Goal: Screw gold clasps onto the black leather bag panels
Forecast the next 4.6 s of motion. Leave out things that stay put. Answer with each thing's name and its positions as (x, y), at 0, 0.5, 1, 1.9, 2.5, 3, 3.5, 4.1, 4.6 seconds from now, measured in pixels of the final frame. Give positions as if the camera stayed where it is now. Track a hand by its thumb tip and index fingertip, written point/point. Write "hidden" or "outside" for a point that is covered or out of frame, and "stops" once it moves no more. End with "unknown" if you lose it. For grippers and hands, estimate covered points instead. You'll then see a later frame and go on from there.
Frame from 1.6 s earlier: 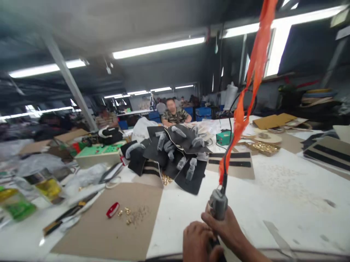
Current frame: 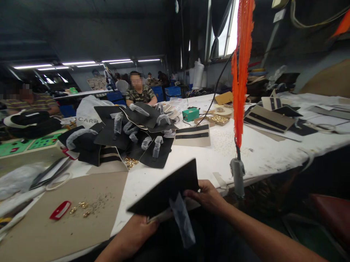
black and beige striped bag panel: (168, 193) (173, 193) (173, 193) (158, 218) (154, 229) (150, 239) (146, 250) (169, 218) (173, 212)
small gold clasp: hidden hidden hidden hidden hidden (82, 218) (163, 193) (200, 224) (203, 220)
right hand: (184, 192)/(185, 197) (178, 178)/(183, 182) (181, 178)/(184, 180) (180, 182)/(180, 180) (92, 228)/(89, 227) (79, 226)/(80, 225) (160, 198)/(163, 196) (199, 229)/(199, 228) (204, 222)/(203, 223)

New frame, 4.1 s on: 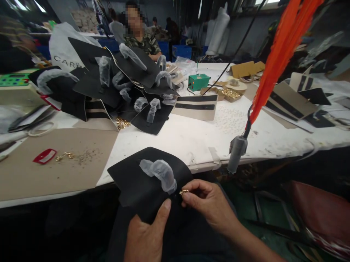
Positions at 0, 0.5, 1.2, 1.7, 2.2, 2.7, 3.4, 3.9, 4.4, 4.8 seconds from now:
black and beige striped bag panel: (152, 182) (158, 177) (144, 172) (113, 181) (178, 158) (183, 131) (174, 132) (171, 135) (167, 139) (166, 138)
left hand: (169, 198)/(162, 192) (176, 192)/(170, 189) (182, 195)/(178, 197) (186, 201)/(181, 195) unknown
right hand: (182, 197)/(182, 195) (189, 191)/(188, 192) (186, 188)/(184, 188) (187, 200)/(182, 172) (187, 167)/(180, 165) (181, 147)/(179, 140) (178, 149)/(174, 142) (174, 150)/(173, 142) (173, 156)/(174, 150) (172, 156)/(174, 151)

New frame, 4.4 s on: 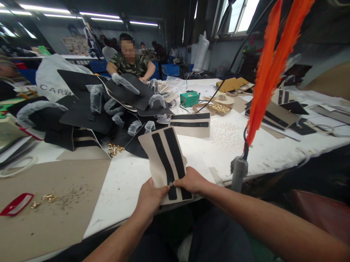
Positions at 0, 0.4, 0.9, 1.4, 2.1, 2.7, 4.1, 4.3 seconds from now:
left hand: (169, 186)/(165, 180) (165, 185)/(155, 167) (172, 187)/(173, 180) (172, 187)/(171, 180) (173, 187)/(171, 178) (171, 181)/(171, 179) (170, 185)/(171, 183) (170, 185)/(171, 182)
right hand: (175, 185)/(175, 176) (174, 185)/(175, 178) (182, 175)/(186, 171) (173, 183)/(169, 183) (176, 179)/(174, 182) (176, 180)/(174, 182) (174, 184)/(173, 186) (174, 182)/(173, 181)

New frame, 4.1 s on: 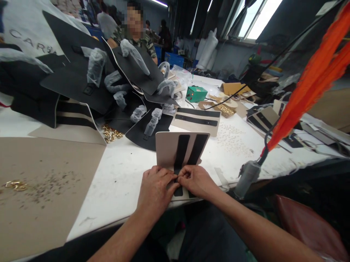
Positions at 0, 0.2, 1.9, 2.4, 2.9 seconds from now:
gray electric screwdriver: (247, 179) (247, 179) (208, 153) hidden hidden
black and beige striped bag panel: (180, 162) (180, 161) (176, 157) stops
right hand: (181, 181)/(180, 182) (183, 179)/(182, 178) (180, 161)/(186, 164) unknown

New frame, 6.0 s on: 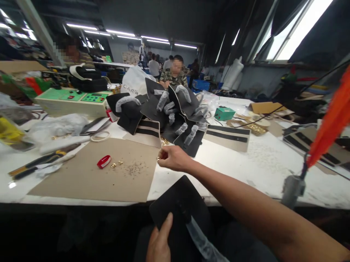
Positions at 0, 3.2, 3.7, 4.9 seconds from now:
black and beige striped bag panel: (183, 215) (237, 216) (217, 199) hidden
left hand: (168, 215)/(170, 213) (236, 211)/(221, 207) (209, 172)/(198, 159) unknown
right hand: (161, 162)/(159, 161) (246, 211)/(247, 220) (215, 176)/(218, 178) (297, 170)/(293, 170)

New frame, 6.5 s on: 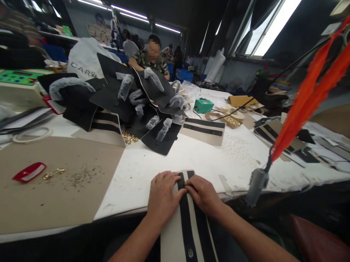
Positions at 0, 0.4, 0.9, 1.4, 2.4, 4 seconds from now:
gray electric screwdriver: (256, 186) (256, 186) (256, 186) (256, 186) (226, 161) (198, 161)
right hand: (188, 186)/(186, 189) (185, 185)/(184, 188) (183, 184)/(183, 186) (193, 184)/(188, 181) (207, 162)/(209, 168) (180, 168)/(185, 170)

